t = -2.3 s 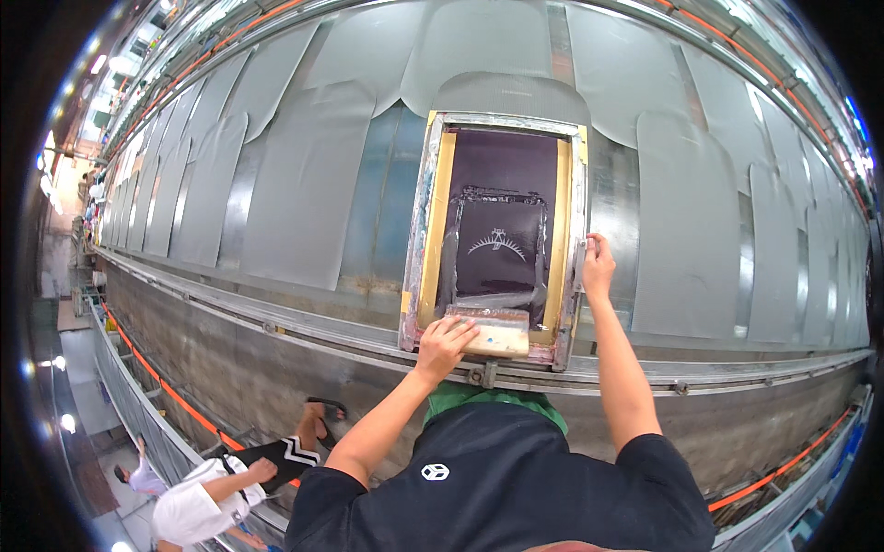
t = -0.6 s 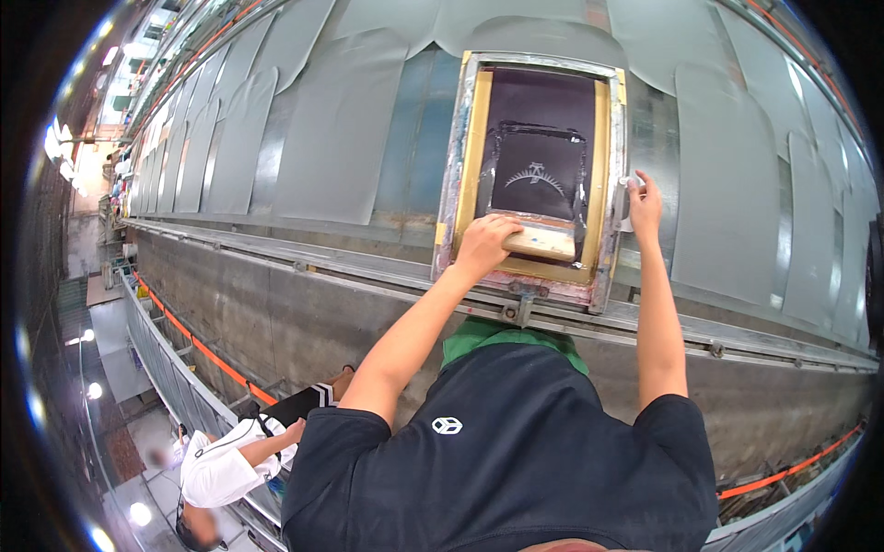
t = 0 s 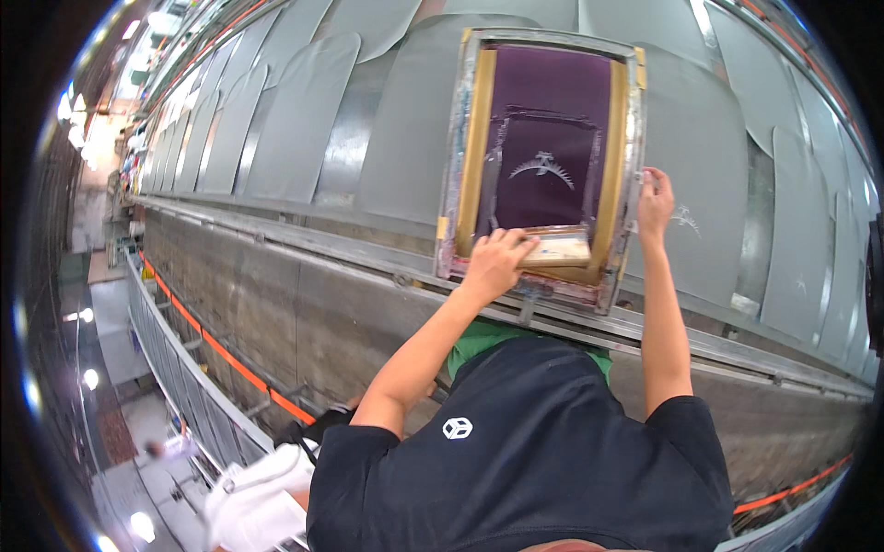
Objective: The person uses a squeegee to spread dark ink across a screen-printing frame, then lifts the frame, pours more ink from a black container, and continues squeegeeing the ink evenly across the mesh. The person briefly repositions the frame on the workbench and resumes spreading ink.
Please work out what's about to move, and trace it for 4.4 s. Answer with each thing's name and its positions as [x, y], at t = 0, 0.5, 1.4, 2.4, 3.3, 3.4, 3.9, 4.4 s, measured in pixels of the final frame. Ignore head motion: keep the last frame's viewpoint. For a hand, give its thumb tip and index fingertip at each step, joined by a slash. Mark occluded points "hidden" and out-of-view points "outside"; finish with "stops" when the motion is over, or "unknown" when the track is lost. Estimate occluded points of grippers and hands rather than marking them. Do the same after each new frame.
metal printing frame with purple mesh: [543, 163] [462, 135] [457, 147] [464, 146] [458, 135] stops
wooden-handled squeegee: [546, 250] [419, 200] [437, 227] [395, 141] [397, 129] [400, 116] [470, 99] [444, 206]
left hand: [518, 269]/[536, 240] [413, 227]/[412, 219] [412, 236]/[429, 218] [398, 158]/[389, 165] [402, 153]/[394, 155] [406, 140]/[396, 141] [448, 122]/[458, 103] [412, 220]/[436, 201]
right hand: [648, 173]/[647, 170] [566, 158]/[567, 157] [463, 249]/[468, 212] [546, 156]/[561, 144] [553, 154]/[554, 147] stops

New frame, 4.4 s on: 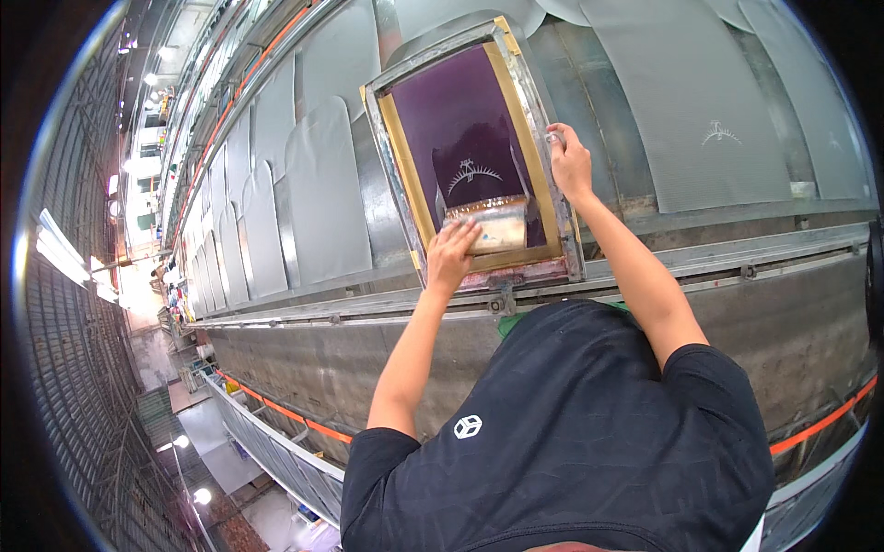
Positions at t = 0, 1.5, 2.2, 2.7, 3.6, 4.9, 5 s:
wooden-handled squeegee: [488, 228] [455, 226] [479, 249] [497, 268] [495, 222] [495, 196] [500, 227]
left hand: [465, 253]/[478, 226] [459, 250]/[453, 244] [447, 259]/[463, 240] [477, 288]/[482, 267] [470, 237]/[480, 218] [468, 206]/[472, 193] [471, 237]/[477, 223]
right hand: [555, 139]/[552, 130] [553, 135]/[550, 125] [560, 125]/[555, 122] [570, 130]/[568, 126] [531, 231]/[519, 210] [536, 201]/[523, 181] [540, 239]/[528, 214]

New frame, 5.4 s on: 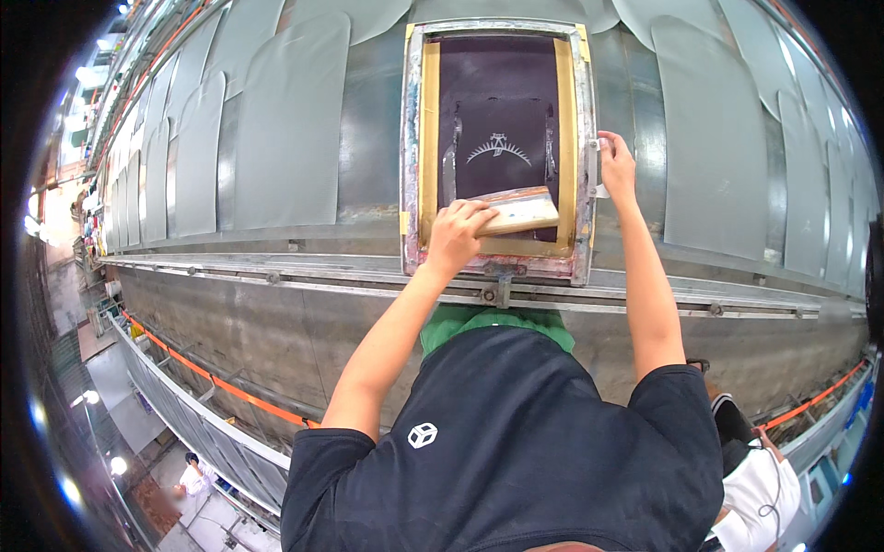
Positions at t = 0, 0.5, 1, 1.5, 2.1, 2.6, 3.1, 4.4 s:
metal printing frame with purple mesh: [497, 138] [381, 134] [334, 140] [332, 135] [335, 136] [335, 136] [350, 139] [223, 170]
wooden-handled squeegee: [512, 214] [394, 221] [337, 217] [336, 186] [334, 194] [342, 160] [336, 203] [230, 204]
left hand: [478, 234]/[492, 213] [369, 246]/[375, 222] [313, 234]/[318, 215] [311, 196]/[321, 183] [313, 201]/[323, 186] [317, 164]/[329, 157] [317, 213]/[322, 197] [219, 212]/[223, 202]
right hand: [602, 141]/[601, 137] [488, 111]/[490, 109] [415, 126]/[417, 124] [402, 130]/[419, 114] [364, 208]/[353, 186] [370, 172]/[364, 153] [430, 121]/[436, 116] [252, 163]/[261, 147]

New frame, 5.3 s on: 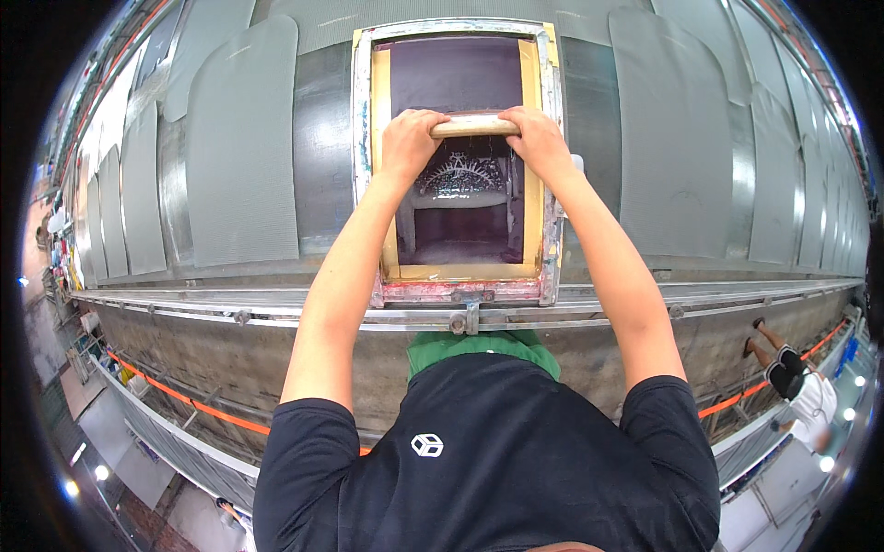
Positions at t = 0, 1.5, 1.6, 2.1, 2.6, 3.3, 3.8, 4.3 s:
metal printing frame with purple mesh: [457, 152] [257, 179] [256, 178] [258, 179] [258, 179] [258, 179] [231, 180] [162, 214]
wooden-handled squeegee: [470, 126] [273, 256] [269, 263] [256, 182] [264, 224] [269, 240] [237, 252] [171, 265]
left hand: [437, 128]/[446, 118] [257, 274]/[257, 256] [254, 282]/[256, 264] [244, 194]/[247, 179] [245, 233]/[249, 219] [251, 246]/[255, 236] [228, 267]/[224, 250] [167, 278]/[163, 264]
right hand: [511, 138]/[502, 115] [333, 155]/[338, 150] [335, 156]/[339, 149] [270, 180]/[273, 158] [295, 236]/[280, 215] [307, 220]/[311, 192] [284, 144]/[295, 139] [188, 197]/[194, 192]

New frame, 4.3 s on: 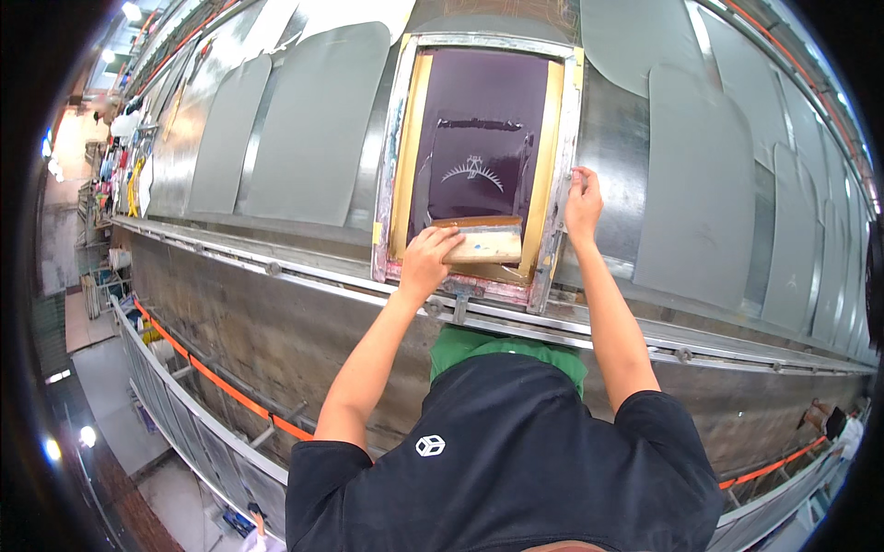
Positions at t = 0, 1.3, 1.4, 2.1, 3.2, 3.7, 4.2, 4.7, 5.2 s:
metal printing frame with purple mesh: [478, 163] [480, 162] [480, 162] [485, 165] [350, 157] [335, 155] stops
wooden-handled squeegee: [478, 243] [487, 163] [489, 151] [483, 224] [328, 249] [348, 138] [345, 145] [335, 216] [324, 219]
left hand: [445, 257]/[460, 235] [454, 168]/[469, 153] [457, 156]/[471, 141] [453, 231]/[465, 215] [309, 260]/[317, 244] [326, 143]/[336, 132] [326, 152]/[335, 139] [318, 221]/[326, 208] [308, 230]/[313, 211]
right hand: [576, 173]/[576, 171] [521, 184]/[518, 161] [523, 171]/[520, 149] [581, 173]/[584, 171] [427, 153]/[433, 153] [370, 148]/[371, 130] [370, 153]/[364, 137] [355, 233]/[357, 206] [422, 139]/[428, 137]

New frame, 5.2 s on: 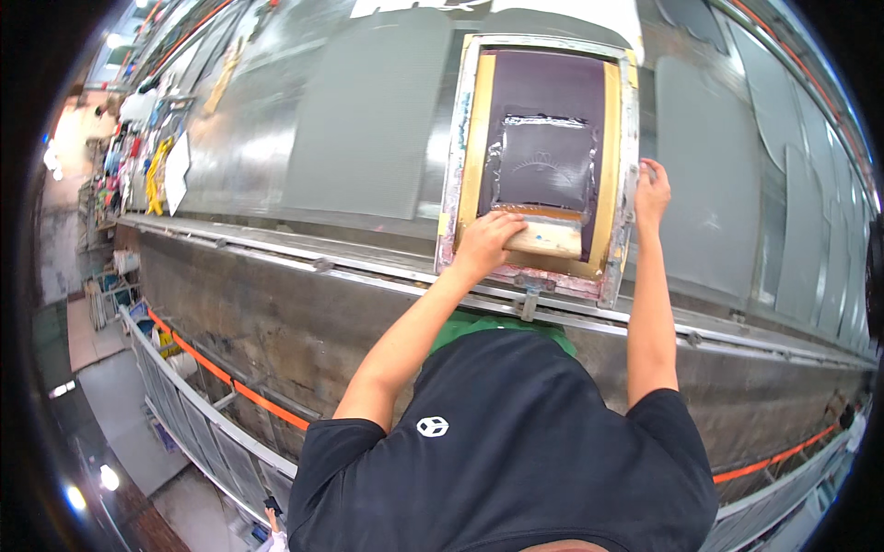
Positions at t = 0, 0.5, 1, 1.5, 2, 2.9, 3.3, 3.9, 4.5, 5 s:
metal printing frame with purple mesh: [543, 159] [379, 136] [379, 145] [370, 139] [370, 139] [370, 139] [388, 139] [370, 132] [231, 141] [162, 225]
wooden-handled squeegee: [537, 235] [376, 208] [360, 226] [376, 151] [376, 127] [362, 174] [375, 136] [328, 193] [196, 215] [155, 286]
left hand: [505, 245]/[523, 224] [351, 224]/[361, 202] [336, 232]/[349, 217] [348, 159]/[360, 145] [352, 133]/[360, 122] [337, 179]/[347, 167] [349, 145]/[360, 132] [316, 215]/[311, 202] [180, 228]/[200, 217] [152, 300]/[161, 297]
right hand: [641, 165]/[640, 163] [472, 138]/[475, 136] [462, 147]/[473, 140] [401, 167]/[400, 149] [406, 138]/[401, 122] [400, 187]/[414, 166] [466, 134]/[474, 131] [468, 129]/[468, 128] [304, 111]/[312, 99] [178, 190]/[186, 194]

